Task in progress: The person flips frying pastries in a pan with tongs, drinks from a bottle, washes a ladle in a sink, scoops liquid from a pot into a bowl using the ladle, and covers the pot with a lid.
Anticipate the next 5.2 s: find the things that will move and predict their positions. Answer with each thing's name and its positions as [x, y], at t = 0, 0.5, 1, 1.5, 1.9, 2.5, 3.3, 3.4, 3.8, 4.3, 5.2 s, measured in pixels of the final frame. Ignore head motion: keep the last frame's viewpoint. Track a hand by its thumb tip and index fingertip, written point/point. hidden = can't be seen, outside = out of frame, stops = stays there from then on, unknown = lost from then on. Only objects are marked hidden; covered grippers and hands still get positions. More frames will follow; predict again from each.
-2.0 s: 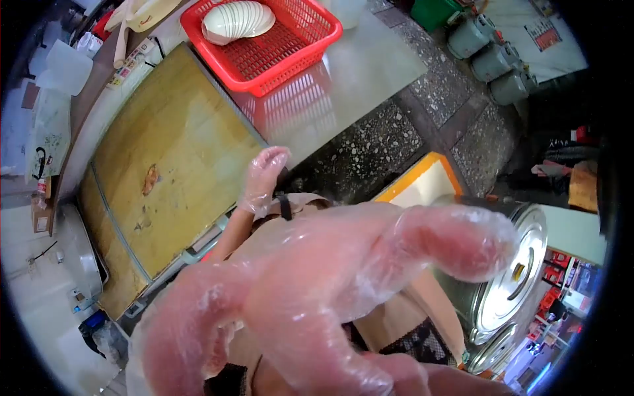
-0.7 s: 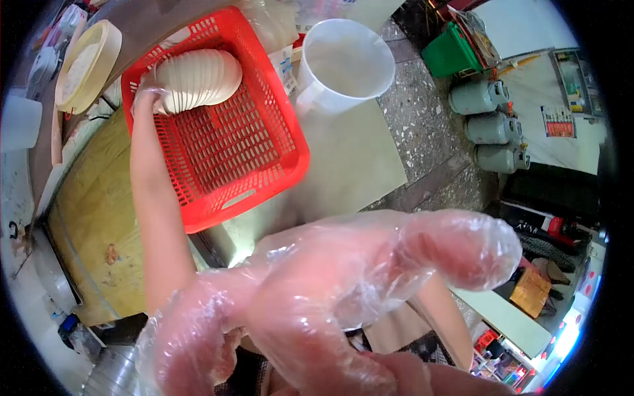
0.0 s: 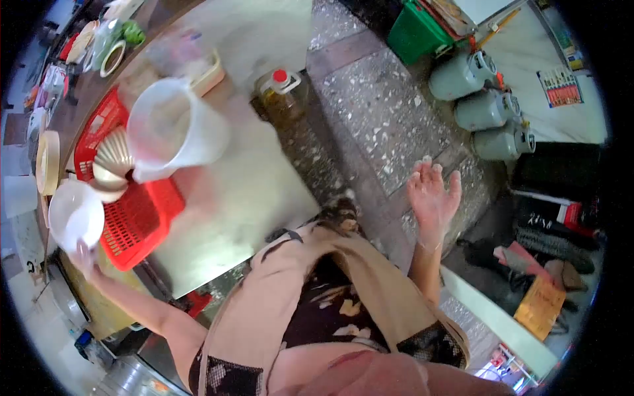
white bowl: [76, 215] [277, 24] outside outside outside outside outside outside outside outside outside
round steel pot lid: hidden hidden hidden [137, 3] [137, 3] [137, 3] [137, 3] [137, 3] [134, 4] outside [104, 6]
left hand: [82, 238]/[74, 233] [249, 75]/[235, 75] outside outside outside outside outside outside outside outside outside
right hand: [457, 171]/[441, 167] [429, 38]/[427, 40] [449, 2]/[446, 1] outside outside outside outside outside [136, 5]/[134, 5] outside [105, 4]/[100, 7]

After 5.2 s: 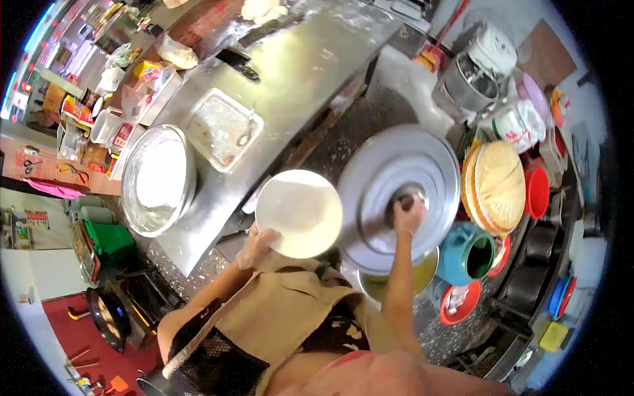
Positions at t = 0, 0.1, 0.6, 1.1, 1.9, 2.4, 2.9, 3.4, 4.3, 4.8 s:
white bowl: [299, 214] [284, 195] [243, 164] [341, 202] [457, 357] [503, 364] [535, 321] [571, 264] [583, 169] [587, 158]
round steel pot lid: [398, 200] [369, 151] [295, 58] [318, 48] [318, 48] [318, 48] [318, 48] hidden hidden hidden
left hand: [278, 232]/[282, 221] [264, 221]/[268, 214] [223, 180]/[228, 184] [309, 214]/[320, 202] [452, 361]/[451, 352] [497, 366]/[499, 361] [532, 328]/[530, 324] [569, 270]/[568, 267] [582, 174]/[582, 172] [587, 162]/[587, 160]
right hand: [396, 205]/[413, 196] [369, 156]/[385, 143] [293, 56]/[302, 48] [391, 257]/[396, 259] [443, 383]/[444, 382] outside [539, 338]/[538, 337] [562, 287]/[560, 286] [590, 189]/[588, 187] [591, 174]/[590, 170]

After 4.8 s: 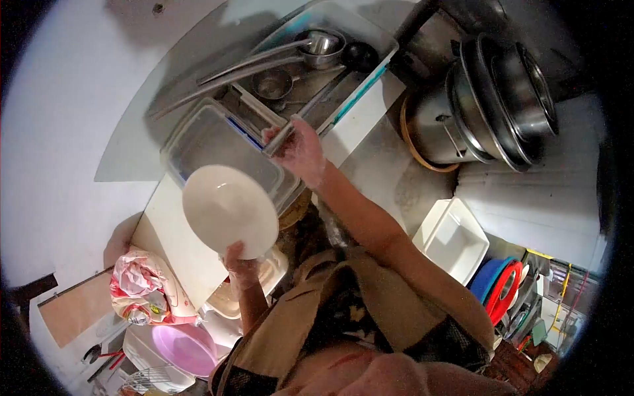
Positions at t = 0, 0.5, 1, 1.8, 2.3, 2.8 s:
white bowl: [230, 212] [242, 204] [258, 208] [453, 295] [477, 314] [487, 265]
long-handled black ladle: [319, 97] [345, 107] [392, 147] [486, 364] [490, 370] [507, 354]
left hand: [248, 239]/[240, 240] [257, 247]/[253, 244] [265, 269]/[265, 250] [460, 331]/[460, 328] [483, 330]/[481, 329] [493, 295]/[492, 292]
right hand: [295, 117]/[279, 126] [310, 120]/[309, 135] [344, 204]/[346, 223] [438, 380]/[437, 377] [464, 371]/[462, 372] [487, 361]/[485, 362]

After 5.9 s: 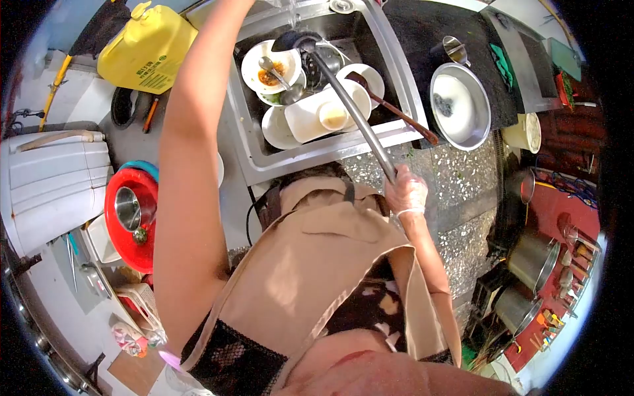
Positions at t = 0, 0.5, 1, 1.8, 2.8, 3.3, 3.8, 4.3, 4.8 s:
white bowl: [219, 170] [219, 170] [219, 170] [219, 170] [219, 170] [219, 170] [201, 165] [392, 98] [504, 248]
long-handled black ladle: hidden [354, 123] [339, 134] [347, 140] [348, 113] [349, 102] [344, 96] [453, 198] [448, 320]

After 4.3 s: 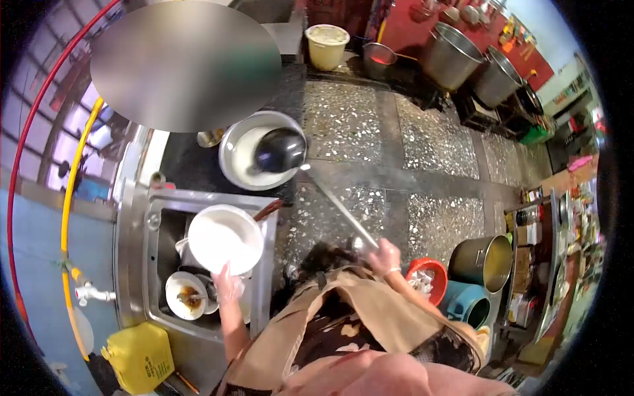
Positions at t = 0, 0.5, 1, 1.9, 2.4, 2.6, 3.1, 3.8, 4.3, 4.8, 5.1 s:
white bowl: [226, 240] [427, 131] [505, 151] [515, 231] [514, 230] [511, 232] [507, 246] [502, 251] [509, 262] stops
long-handled black ladle: [335, 203] [480, 201] [505, 243] [488, 269] [490, 271] [487, 271] [485, 262] [507, 269] stops
left hand: [225, 266]/[219, 258] [409, 145]/[401, 135] [493, 149]/[493, 137] [510, 224]/[507, 220] [509, 224]/[505, 219] [507, 226]/[503, 221] [502, 242]/[499, 238] [498, 248]/[496, 244] [506, 259]/[505, 258] stops
right hand: [368, 249]/[376, 249] [473, 243]/[476, 244] [495, 242]/[491, 249] [485, 271]/[482, 276] [489, 274]/[484, 279] [484, 270]/[479, 273] [482, 264]/[479, 262] [509, 270]/[506, 272] [515, 269]/[512, 269] stops

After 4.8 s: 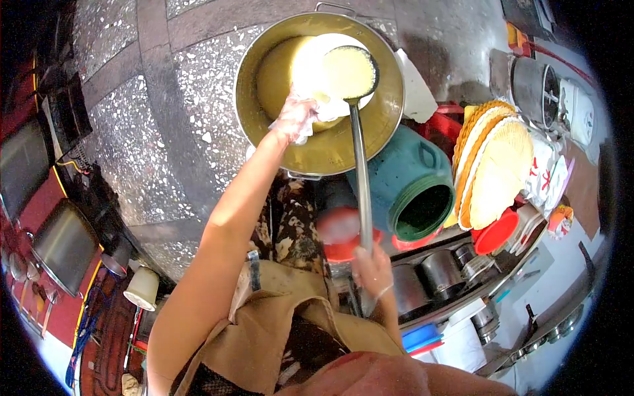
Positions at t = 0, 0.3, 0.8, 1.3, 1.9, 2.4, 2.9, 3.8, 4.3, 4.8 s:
white bowl: [325, 74] [320, 73] [318, 75] [311, 74] [309, 79] [312, 81] [270, 109] [233, 173] [241, 157] [254, 118]
long-handled black ladle: [362, 168] [362, 166] [365, 162] [358, 161] [350, 161] [355, 162] [363, 134] [336, 119] [315, 116] [345, 141]
left hand: [317, 105]/[313, 83] [313, 105]/[309, 81] [307, 105]/[305, 81] [302, 103]/[299, 82] [299, 108]/[294, 89] [300, 112]/[293, 89] [258, 140]/[256, 129] [229, 209]/[226, 196] [236, 194]/[230, 175] [243, 155]/[240, 139]
right hand: [357, 248]/[357, 251] [355, 249]/[358, 253] [354, 248]/[359, 253] [350, 249]/[355, 252] [343, 247]/[347, 250] [346, 238]/[356, 235] [357, 197]/[367, 192] [330, 148]/[337, 149] [314, 146]/[321, 153] [347, 211]/[352, 212]

